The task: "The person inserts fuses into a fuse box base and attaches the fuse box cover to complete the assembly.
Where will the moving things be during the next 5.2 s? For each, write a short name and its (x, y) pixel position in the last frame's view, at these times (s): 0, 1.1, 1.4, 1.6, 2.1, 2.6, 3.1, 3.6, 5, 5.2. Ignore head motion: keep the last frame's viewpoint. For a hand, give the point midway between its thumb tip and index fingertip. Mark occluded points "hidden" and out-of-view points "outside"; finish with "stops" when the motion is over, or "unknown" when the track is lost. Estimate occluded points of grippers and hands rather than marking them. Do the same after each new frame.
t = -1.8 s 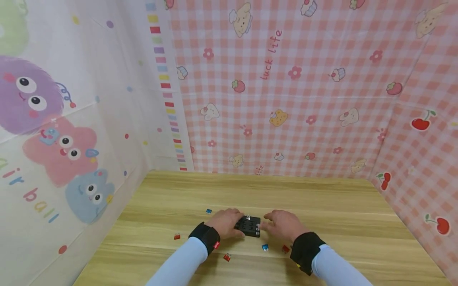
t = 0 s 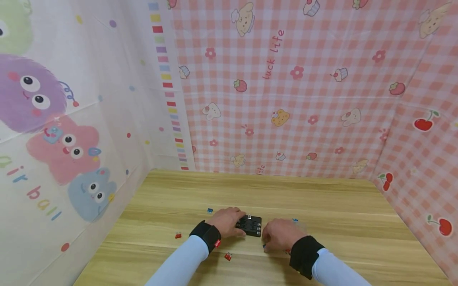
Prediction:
blue blade fuse: (265, 245) (265, 246) (265, 246) (266, 246) (267, 243) (267, 234) (267, 227) (265, 220) (260, 217) (260, 217)
right hand: (261, 241) (264, 241) (264, 240) (264, 241) (265, 239) (263, 234) (262, 226) (261, 218) (257, 214) (256, 213)

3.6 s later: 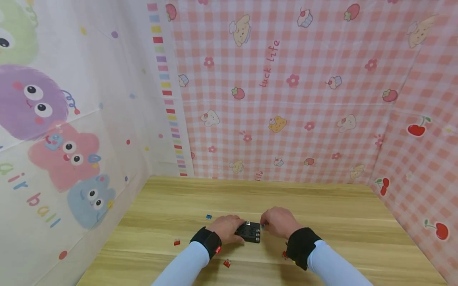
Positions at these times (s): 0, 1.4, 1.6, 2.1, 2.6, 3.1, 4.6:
blue blade fuse: (264, 226) (259, 222) (258, 222) (255, 222) (254, 223) hidden hidden
right hand: (260, 223) (256, 219) (255, 218) (252, 219) stops

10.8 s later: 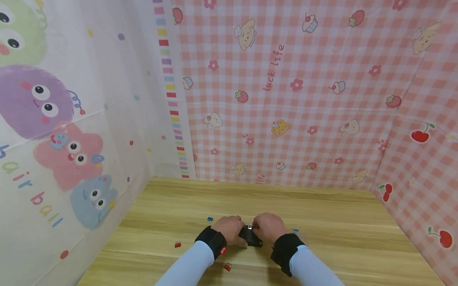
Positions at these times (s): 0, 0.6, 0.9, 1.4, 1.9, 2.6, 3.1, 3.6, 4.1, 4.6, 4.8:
right hand: (252, 226) (259, 223) (263, 224) (273, 232) (275, 237) (284, 250) (284, 253) (283, 252) (283, 250) stops

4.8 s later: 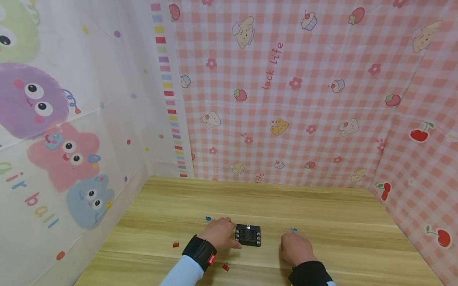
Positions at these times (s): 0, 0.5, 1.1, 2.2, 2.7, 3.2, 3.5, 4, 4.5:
red blade fuse: hidden hidden (281, 248) (277, 243) (276, 240) (273, 236) (272, 235) (270, 234) (268, 233)
right hand: (280, 247) (279, 249) (277, 250) (275, 244) (272, 242) (269, 236) (269, 235) (267, 233) (265, 232)

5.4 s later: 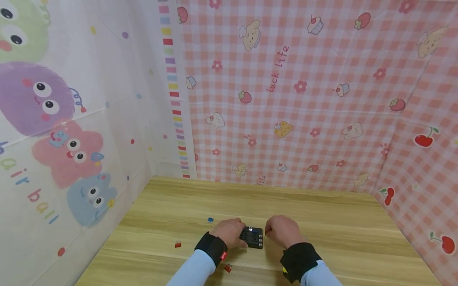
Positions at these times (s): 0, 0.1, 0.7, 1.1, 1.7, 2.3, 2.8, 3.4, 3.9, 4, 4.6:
red blade fuse: (268, 232) (267, 232) (265, 231) (264, 231) (262, 231) (257, 232) (256, 233) (255, 232) (254, 233) (254, 233) hidden
right hand: (264, 230) (264, 230) (262, 229) (261, 229) (259, 229) (254, 229) stops

